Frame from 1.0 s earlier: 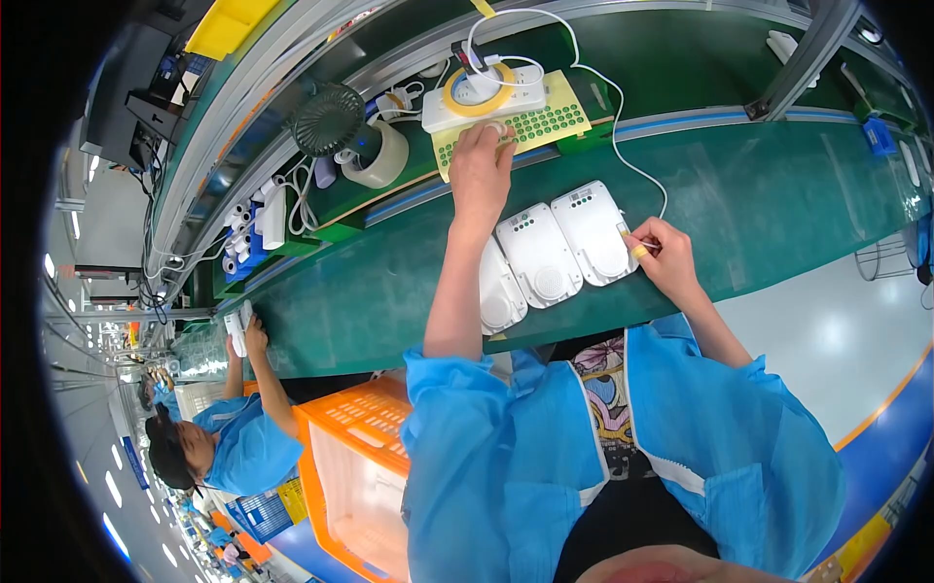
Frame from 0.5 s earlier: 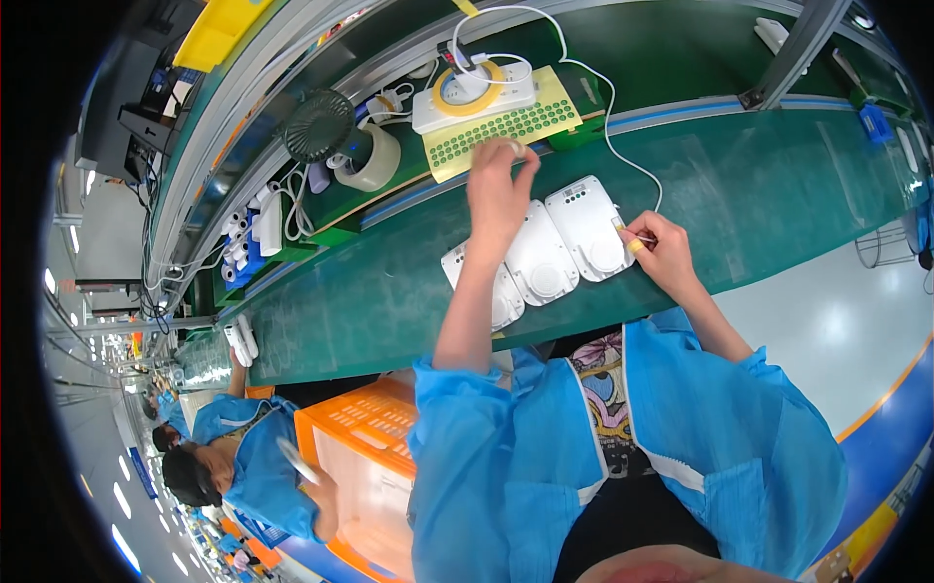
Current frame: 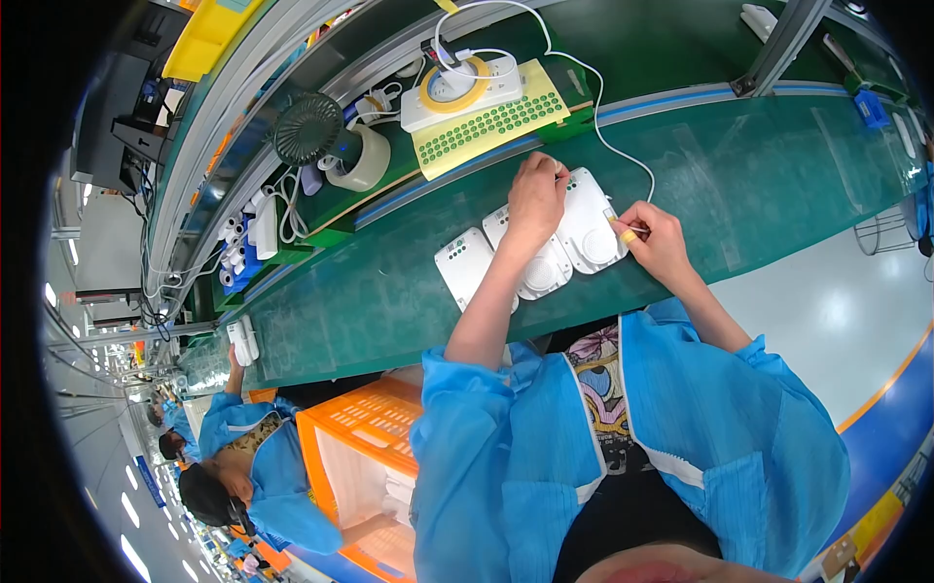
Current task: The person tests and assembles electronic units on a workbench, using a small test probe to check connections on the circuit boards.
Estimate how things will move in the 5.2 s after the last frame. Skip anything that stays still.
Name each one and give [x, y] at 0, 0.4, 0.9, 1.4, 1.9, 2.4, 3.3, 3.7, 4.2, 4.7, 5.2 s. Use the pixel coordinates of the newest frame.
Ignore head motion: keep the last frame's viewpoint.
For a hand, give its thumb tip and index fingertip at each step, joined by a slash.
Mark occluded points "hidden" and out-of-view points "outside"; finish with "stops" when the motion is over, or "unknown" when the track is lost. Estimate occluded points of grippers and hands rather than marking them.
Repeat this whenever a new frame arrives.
white electronic unit: [468, 271] [468, 271] [444, 265] [460, 258] [360, 286] [323, 298] stops
white electronic unit: [537, 262] [523, 245] [514, 236] [506, 236] [391, 272] [350, 282] stops
white electronic unit: [588, 222] [588, 222] [574, 214] [562, 212] [434, 251] [382, 264] stops
white test cable with plug: [604, 141] [606, 145] [601, 155] [616, 141] [616, 141] [616, 141] [616, 141] [616, 141] [621, 134] [626, 133] [595, 163]
white electronic unit: [760, 19] [760, 19] [760, 19] [760, 19] [760, 19] [740, 16] [688, 202] [556, 209] [531, 242] [537, 225] [558, 243]
white electronic unit: [754, 26] [754, 26] [754, 26] [754, 26] [754, 26] [733, 25] [691, 208] [617, 189] [610, 189] [604, 194] [603, 207]
left hand: [563, 181]/[561, 177] [558, 227]/[542, 202] [550, 258]/[518, 213] [606, 245]/[589, 198] [464, 280]/[451, 242] [458, 280]/[429, 265] [487, 272]/[466, 249] [501, 277]/[469, 250] [568, 257]/[546, 208] [626, 244]/[622, 197] [579, 276]/[531, 207]
right hand: [615, 226]/[627, 226] [622, 258]/[619, 214] [606, 262]/[604, 220] [679, 210]/[682, 177] [759, 70]/[788, 48] [724, 40]/[740, 15] [711, 235]/[741, 191] [607, 251]/[585, 214] [672, 200]/[659, 175] [676, 194]/[669, 182] [622, 241]/[624, 235]

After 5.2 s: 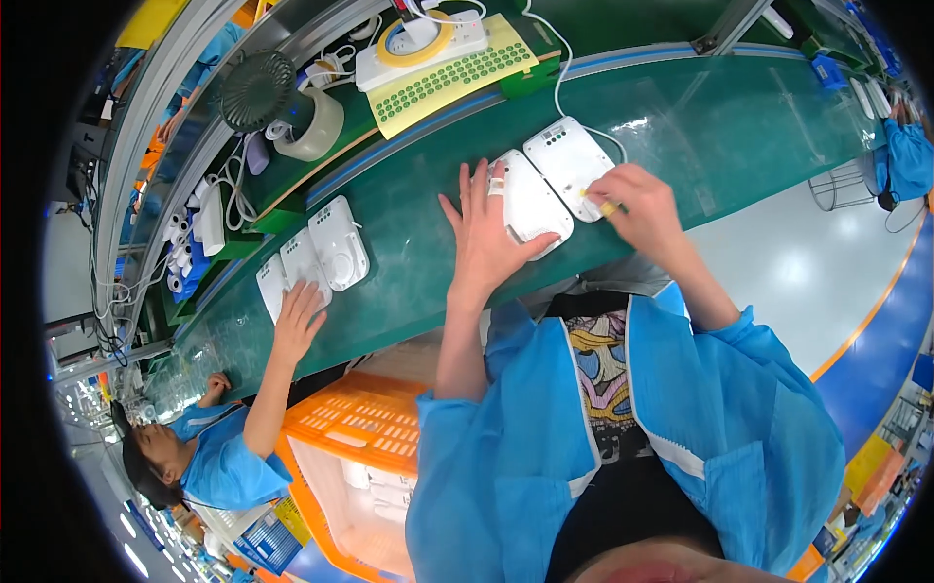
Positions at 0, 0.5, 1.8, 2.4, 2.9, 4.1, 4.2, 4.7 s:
white test cable with plug: [565, 115] [569, 116] [560, 103] [564, 109] [565, 108] [566, 101] stops
white electronic unit: [527, 204] hidden [528, 164] stops
white electronic unit: [572, 166] [572, 166] [572, 166] [572, 166] [572, 166] [555, 180] stops
right hand: [598, 194]/[600, 188] [571, 213]/[581, 211] [555, 211]/[565, 210] [565, 238]/[556, 207] [564, 251]/[553, 206] [593, 184]/[607, 184] [588, 185]/[598, 184] [585, 181]/[596, 183]

